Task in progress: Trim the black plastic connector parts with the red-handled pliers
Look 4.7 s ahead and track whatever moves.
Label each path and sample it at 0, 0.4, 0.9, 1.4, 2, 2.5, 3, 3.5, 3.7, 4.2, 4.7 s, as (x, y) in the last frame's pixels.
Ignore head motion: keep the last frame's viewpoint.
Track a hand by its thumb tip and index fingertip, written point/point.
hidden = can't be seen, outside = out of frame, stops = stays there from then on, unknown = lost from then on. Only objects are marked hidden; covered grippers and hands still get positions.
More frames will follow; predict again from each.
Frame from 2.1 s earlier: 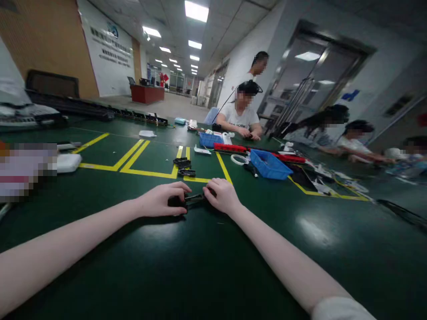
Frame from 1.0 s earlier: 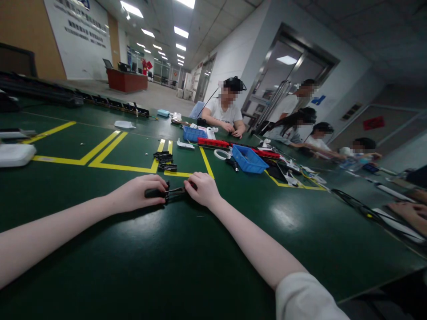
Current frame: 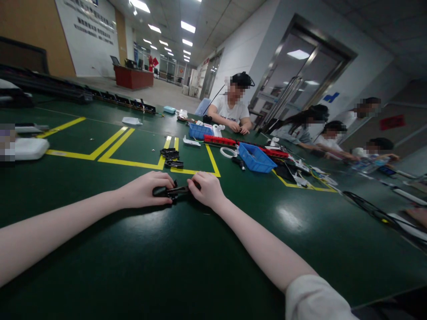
black plastic connector part: (163, 191) (163, 192) (165, 192) (164, 188) (165, 188) (165, 187) (168, 183) stops
left hand: (171, 201)/(173, 194) (171, 200)/(173, 194) (170, 199)/(172, 193) (170, 197)/(169, 191) (171, 199)/(169, 188) (172, 197)/(170, 186) (171, 190)/(171, 180) (171, 189)/(175, 176) (171, 189)/(176, 179) (171, 190)/(173, 182) (169, 191)/(174, 182)
right hand: (188, 180)/(193, 186) (187, 182)/(193, 188) (186, 186)/(190, 184) (189, 192)/(192, 185) stops

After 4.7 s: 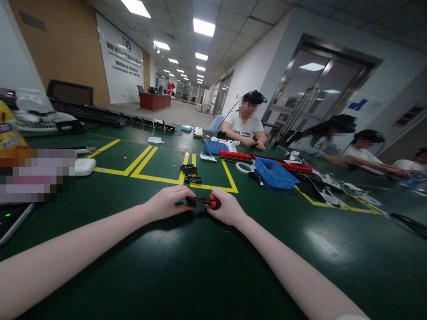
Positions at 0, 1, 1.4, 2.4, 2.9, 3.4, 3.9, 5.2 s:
left hand: (190, 207)/(195, 199) (192, 213)/(199, 191) (193, 214)/(198, 195) (193, 215)/(197, 197) (192, 215)/(198, 196) (193, 217)/(195, 201) stops

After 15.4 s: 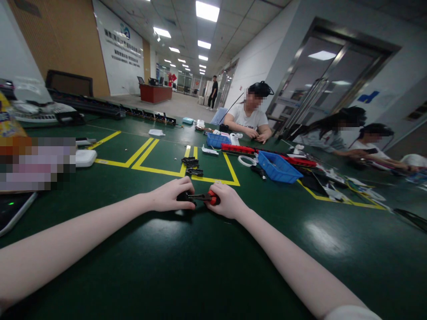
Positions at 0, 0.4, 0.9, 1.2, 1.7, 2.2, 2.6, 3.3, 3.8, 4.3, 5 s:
red-handled pliers: (209, 197) (209, 198) (209, 194) (211, 193) (211, 193) (212, 190) (212, 191) (211, 191) (212, 191) (212, 190) (212, 186)
black plastic connector part: (185, 196) (184, 197) (182, 192) (183, 191) (182, 189) (183, 186) (183, 187) (184, 188) (184, 188) (182, 183) (184, 182)
left hand: (194, 205)/(193, 197) (193, 203)/(192, 199) (192, 202)/(194, 199) (193, 200)/(193, 196) (192, 196)/(192, 191) (191, 192)/(191, 187) (192, 193)/(191, 188) (190, 194)/(190, 189) (191, 193)/(191, 188) (192, 188)/(190, 186) (191, 188)/(191, 183)
right hand: (207, 202)/(212, 199) (207, 202)/(212, 200) (206, 200)/(211, 195) (206, 199)/(212, 192) (207, 198)/(213, 193) (209, 194)/(215, 189) (209, 195)/(214, 189) (208, 194)/(215, 191) (208, 195)/(215, 193) (208, 195)/(214, 191) (207, 191)/(213, 185)

